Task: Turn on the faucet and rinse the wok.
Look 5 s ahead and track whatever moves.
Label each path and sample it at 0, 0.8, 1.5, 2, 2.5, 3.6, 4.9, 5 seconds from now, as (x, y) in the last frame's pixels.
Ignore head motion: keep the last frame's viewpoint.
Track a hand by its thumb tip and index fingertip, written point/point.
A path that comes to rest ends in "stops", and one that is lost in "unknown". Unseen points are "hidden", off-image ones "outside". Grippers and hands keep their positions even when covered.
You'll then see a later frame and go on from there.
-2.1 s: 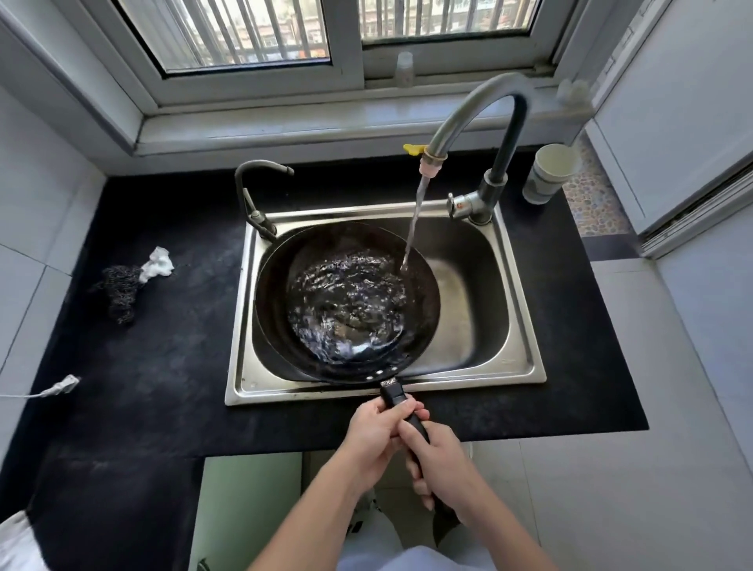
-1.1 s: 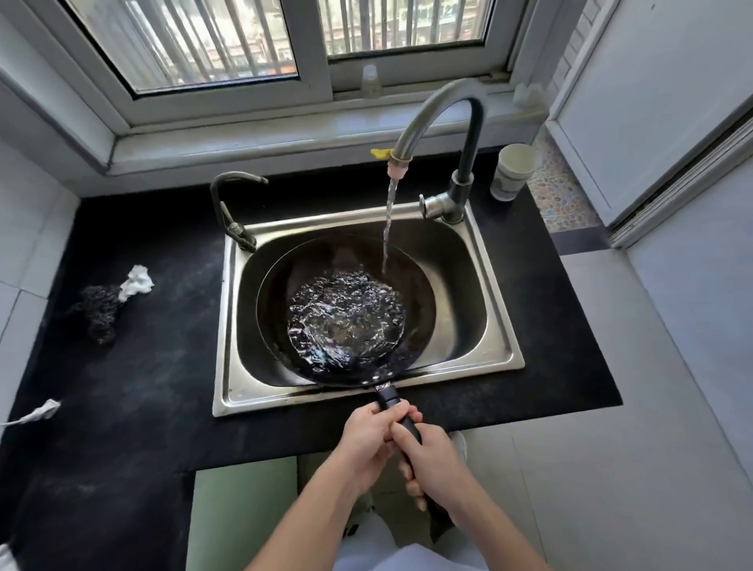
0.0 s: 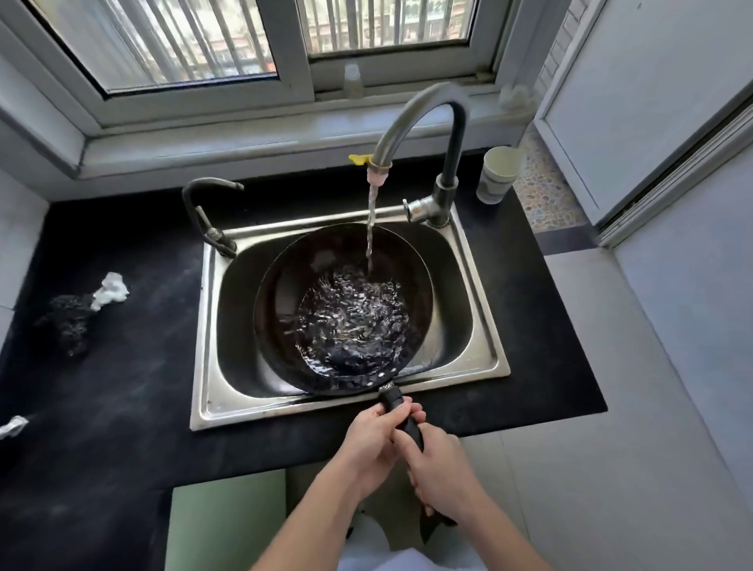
black wok: (344, 310) (313, 324) (298, 323) (285, 321) (282, 317) (302, 302) (341, 303) (340, 302)
left hand: (411, 410)/(415, 405) (376, 423)/(383, 414) (368, 418)/(369, 417) (353, 417)/(363, 413) (354, 416)/(359, 410) (364, 405)/(364, 397) (397, 392)/(400, 383) (399, 394)/(402, 385)
right hand: (396, 431)/(403, 456) (352, 464)/(365, 474) (355, 470)/(355, 470) (343, 473)/(349, 471) (344, 473)/(352, 470) (355, 435)/(364, 445) (397, 422)/(395, 419) (400, 425)/(400, 423)

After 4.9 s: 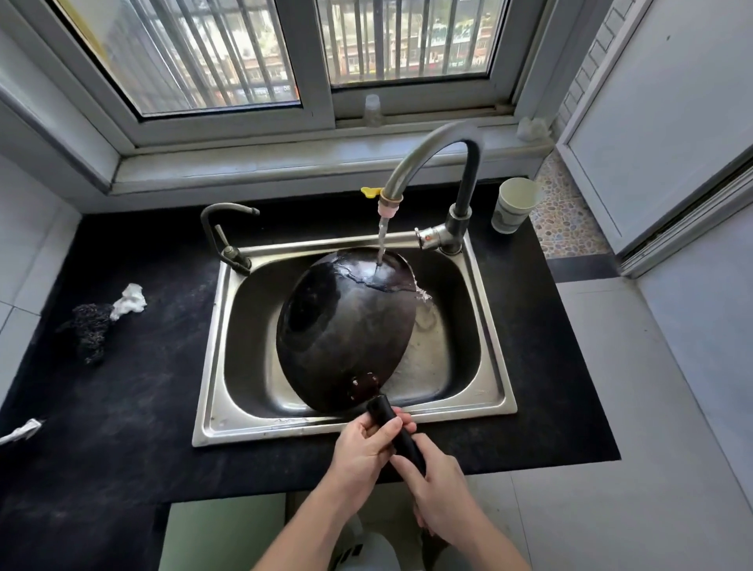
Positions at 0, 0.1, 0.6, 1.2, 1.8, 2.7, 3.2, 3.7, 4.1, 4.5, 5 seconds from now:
black wok: (347, 330) (346, 328) (348, 312) (352, 278) (369, 257) (377, 254) (334, 298) (356, 332) (373, 352) stops
left hand: (397, 426)/(401, 416) (399, 427)/(403, 418) (401, 421)/(407, 410) (417, 377)/(419, 367) (434, 347)/(434, 340) (441, 349)/(440, 341) (408, 396)/(410, 386) (419, 446)/(421, 435) (424, 485)/(420, 468) (420, 491)/(414, 468) (416, 484)/(414, 467)
right hand: (395, 458)/(393, 455) (398, 461)/(398, 459) (402, 457)/(399, 443) (418, 407)/(415, 398) (435, 378)/(432, 377) (442, 380)/(439, 376) (413, 425)/(407, 408) (416, 482)/(414, 472) (409, 512)/(399, 497) (391, 521)/(388, 502) (391, 498)/(391, 486)

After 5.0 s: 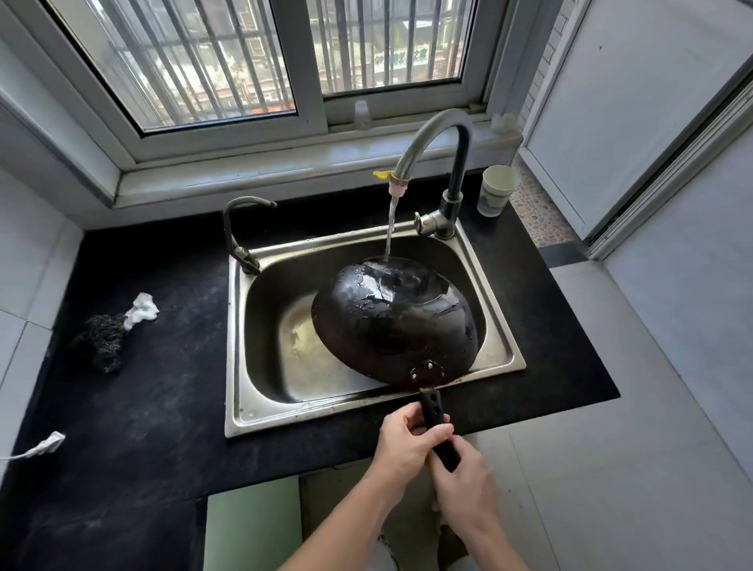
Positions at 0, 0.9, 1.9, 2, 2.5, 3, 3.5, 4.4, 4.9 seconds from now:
black wok: (395, 323) (414, 288) (417, 264) (414, 261) (405, 254) (402, 248) (395, 248) (393, 262) (376, 302)
left hand: (451, 431)/(445, 418) (460, 385)/(465, 391) (473, 329)/(481, 341) (473, 324)/(480, 335) (471, 309)/(477, 313) (476, 287)/(482, 290) (478, 269)/(483, 271) (478, 296)/(482, 300) (444, 370)/(452, 364)
right hand: (428, 449)/(426, 440) (441, 409)/(443, 437) (462, 350)/(459, 365) (463, 345)/(461, 360) (467, 324)/(468, 340) (479, 299)/(490, 310) (483, 282)/(492, 299) (480, 320)/(486, 331) (436, 403)/(439, 403)

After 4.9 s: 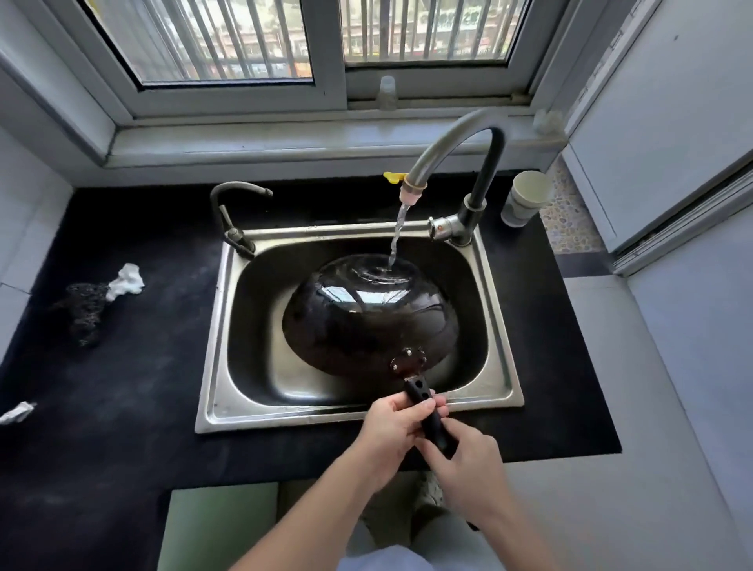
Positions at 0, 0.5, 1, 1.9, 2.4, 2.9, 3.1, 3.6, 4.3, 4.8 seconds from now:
black wok: (369, 318) (341, 324) (336, 314) (314, 321) (333, 309) (337, 307) (337, 305) (338, 304) (336, 305) (332, 308)
left hand: (432, 406)/(442, 401) (410, 427)/(422, 413) (401, 433)/(411, 427) (389, 445)/(387, 443) (385, 432)/(385, 447) (383, 433)/(384, 438) stops
right hand: (418, 442)/(421, 442) (388, 468)/(395, 470) (373, 478)/(379, 489) (366, 473)/(364, 478) (372, 453)/(368, 473) (359, 454)/(362, 471) (424, 343)/(434, 369) (420, 220)/(435, 225) (425, 338)/(437, 320) (358, 467)/(351, 481)

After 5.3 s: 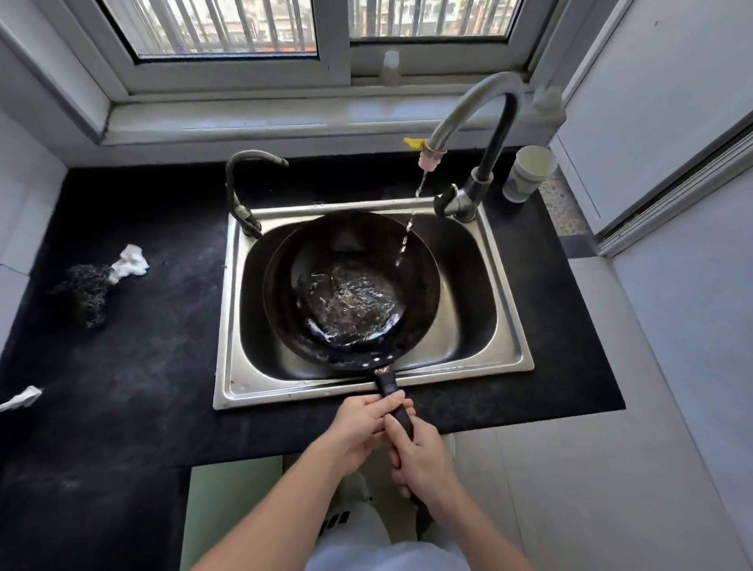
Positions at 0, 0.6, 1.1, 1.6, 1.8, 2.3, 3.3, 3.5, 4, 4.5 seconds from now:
black wok: (352, 291) (362, 284) (370, 302) (344, 296) (358, 304) (353, 288) (348, 288) (351, 297) (370, 276) (347, 289)
left hand: (405, 397)/(409, 405) (423, 408)/(423, 408) (436, 417)/(441, 414) (420, 403)/(427, 404) (433, 415)/(437, 414) (430, 388)/(436, 390) (429, 389)/(434, 390) (435, 397)/(440, 398) (446, 375)/(451, 379) (423, 388)/(433, 383)
right hand: (385, 420)/(385, 443) (399, 442)/(396, 455) (421, 435)/(415, 448) (408, 427)/(406, 442) (420, 438)/(416, 450) (419, 413)/(419, 432) (415, 413)/(416, 431) (421, 423)/(425, 441) (433, 399)/(435, 418) (402, 438)/(411, 436)

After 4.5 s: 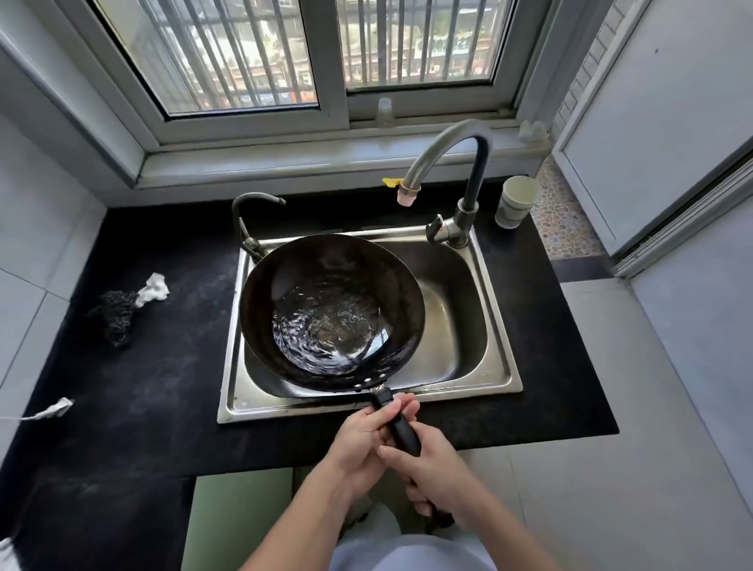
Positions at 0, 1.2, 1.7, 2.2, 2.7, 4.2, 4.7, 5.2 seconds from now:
black wok: (332, 312) (304, 332) (318, 320) (313, 315) (321, 309) (327, 309) stops
left hand: (401, 405)/(412, 401) (368, 427)/(386, 419) (395, 423)/(395, 419) (394, 419)/(391, 420) (398, 416)/(395, 420) (393, 413)/(389, 423) (391, 413)/(386, 423) (388, 406)/(382, 415)
right hand: (378, 452)/(387, 451) (373, 473)/(375, 460) (387, 463)/(389, 456) (393, 454)/(386, 452) (393, 454)/(386, 458) (383, 452)/(377, 463) (380, 453)/(377, 467) (375, 444)/(371, 458)

